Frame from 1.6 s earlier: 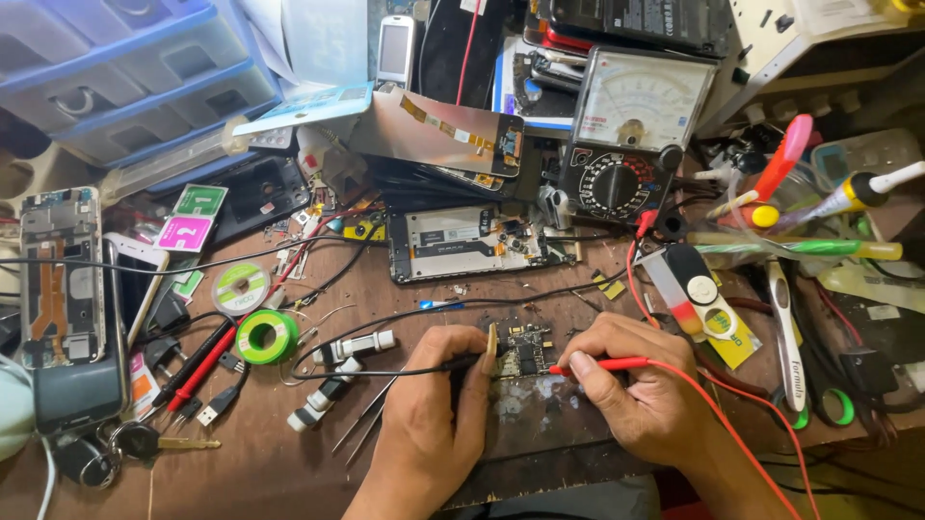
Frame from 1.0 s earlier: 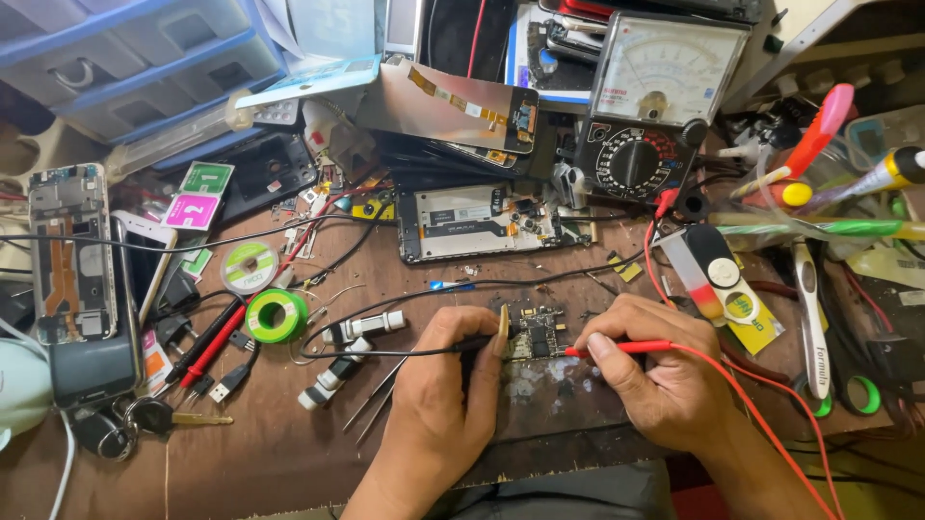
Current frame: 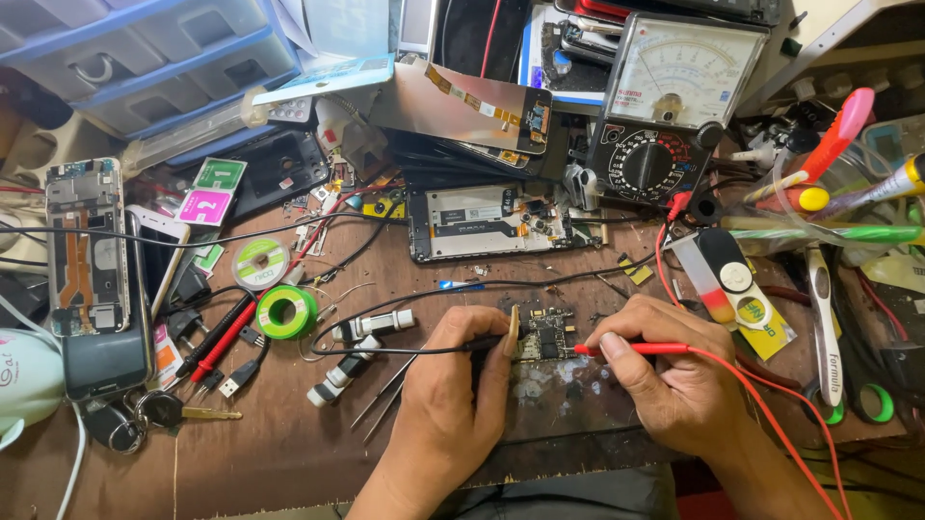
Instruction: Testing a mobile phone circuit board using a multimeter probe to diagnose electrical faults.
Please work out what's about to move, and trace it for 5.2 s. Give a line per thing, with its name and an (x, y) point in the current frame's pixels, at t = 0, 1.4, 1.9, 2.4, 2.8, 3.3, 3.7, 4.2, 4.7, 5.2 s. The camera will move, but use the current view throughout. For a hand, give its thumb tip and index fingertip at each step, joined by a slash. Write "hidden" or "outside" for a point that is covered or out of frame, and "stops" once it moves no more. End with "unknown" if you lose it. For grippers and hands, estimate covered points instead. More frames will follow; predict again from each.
red multimeter probe: (636, 348) (615, 336) stops
right hand: (609, 335)/(591, 351) (589, 325)/(573, 328) (588, 325)/(576, 328) (588, 322)/(575, 327) (592, 323)/(576, 327) (596, 323)/(580, 329) (596, 324)/(580, 331) stops

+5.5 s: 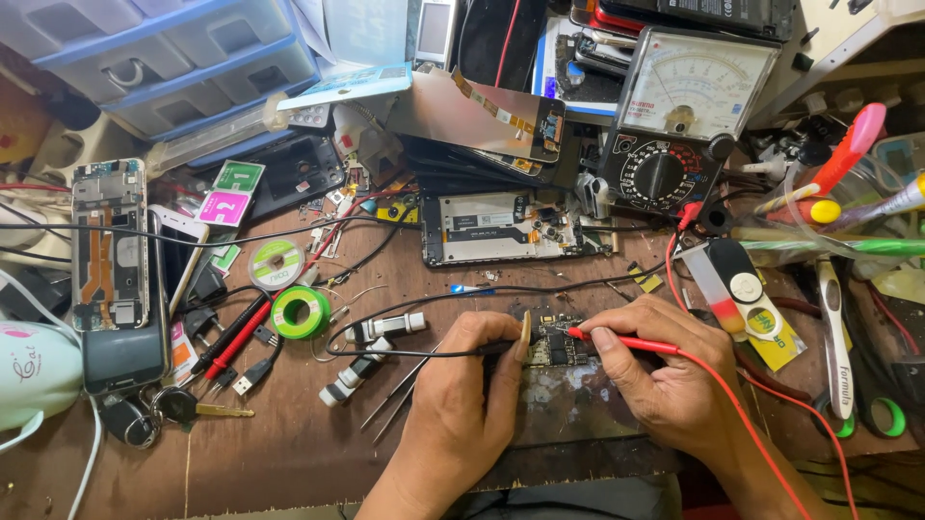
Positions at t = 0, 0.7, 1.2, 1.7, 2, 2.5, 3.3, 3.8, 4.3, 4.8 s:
red multimeter probe: (626, 341) (627, 342) (628, 342) (626, 343) (626, 343) (628, 341) (624, 346) (657, 340) (647, 343) (643, 355)
right hand: (601, 331)/(585, 336) (600, 330)/(583, 336) (599, 331)/(584, 337) (599, 331)/(584, 335) (599, 332)/(585, 337) (601, 331)/(585, 334) (595, 332)/(582, 336) (631, 323)/(615, 334) (621, 328)/(609, 337) (617, 338)/(600, 351)

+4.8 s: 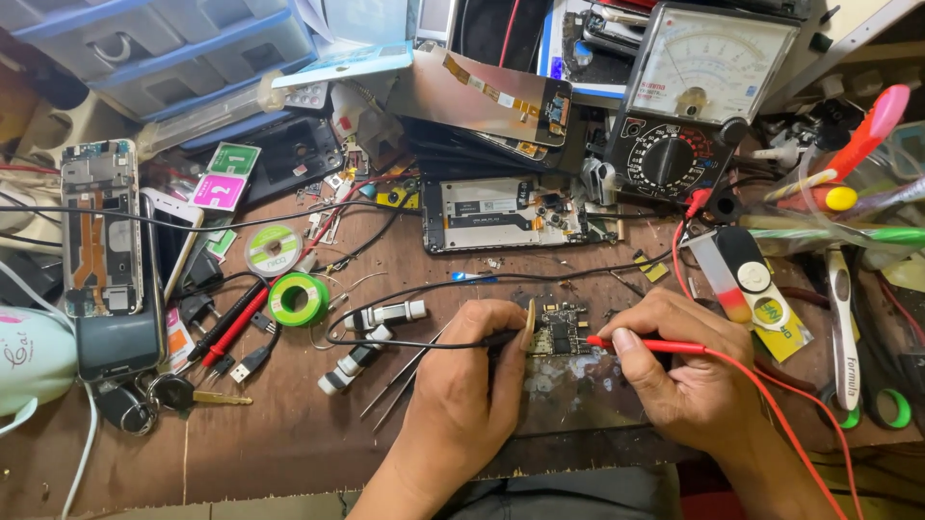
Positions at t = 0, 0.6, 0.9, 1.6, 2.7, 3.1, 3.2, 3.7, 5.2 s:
black multimeter probe: (499, 339) (500, 338) (499, 339) (499, 338) (501, 340) (500, 338) (500, 338) (499, 339) (460, 337)
left hand: (519, 335)/(522, 325) (519, 334)/(523, 324) (520, 334)/(524, 324) (519, 335)/(522, 325) (520, 337)/(523, 327) (520, 335)/(523, 327) (519, 334)/(522, 327) (519, 334)/(522, 329) (485, 334)/(482, 324)
right hand: (623, 328)/(604, 341) (617, 337)/(606, 354) (616, 336)/(605, 353) (618, 335)/(606, 353) (617, 335)/(605, 355) (617, 336)/(606, 353) (619, 335)/(608, 354) (620, 335)/(607, 353) (614, 321)/(599, 319)

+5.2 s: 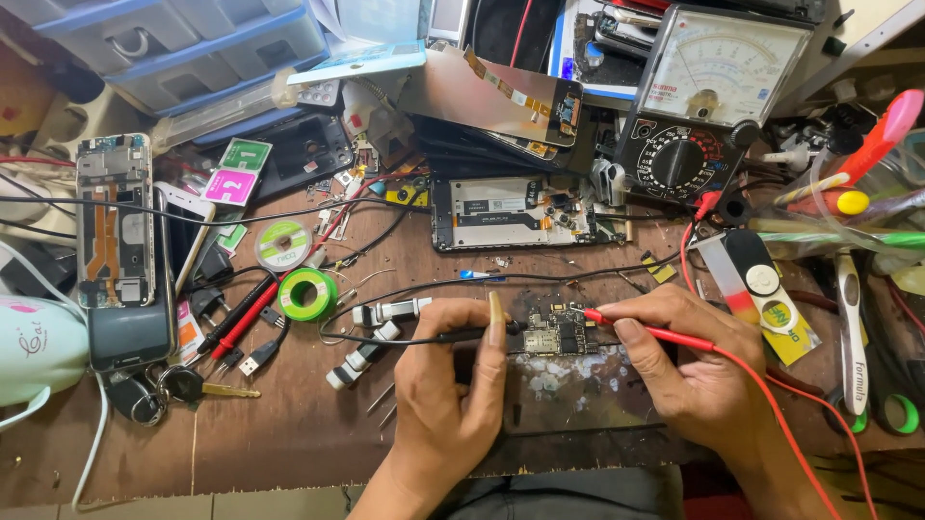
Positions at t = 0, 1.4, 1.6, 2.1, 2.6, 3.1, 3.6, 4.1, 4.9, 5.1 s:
red multimeter probe: (653, 332) (628, 321) stops
black multimeter probe: (468, 334) (491, 336) stops
left hand: (493, 332)/(490, 321) (514, 335)/(509, 335) stops
right hand: (621, 321)/(606, 318) (595, 316)/(589, 323) stops

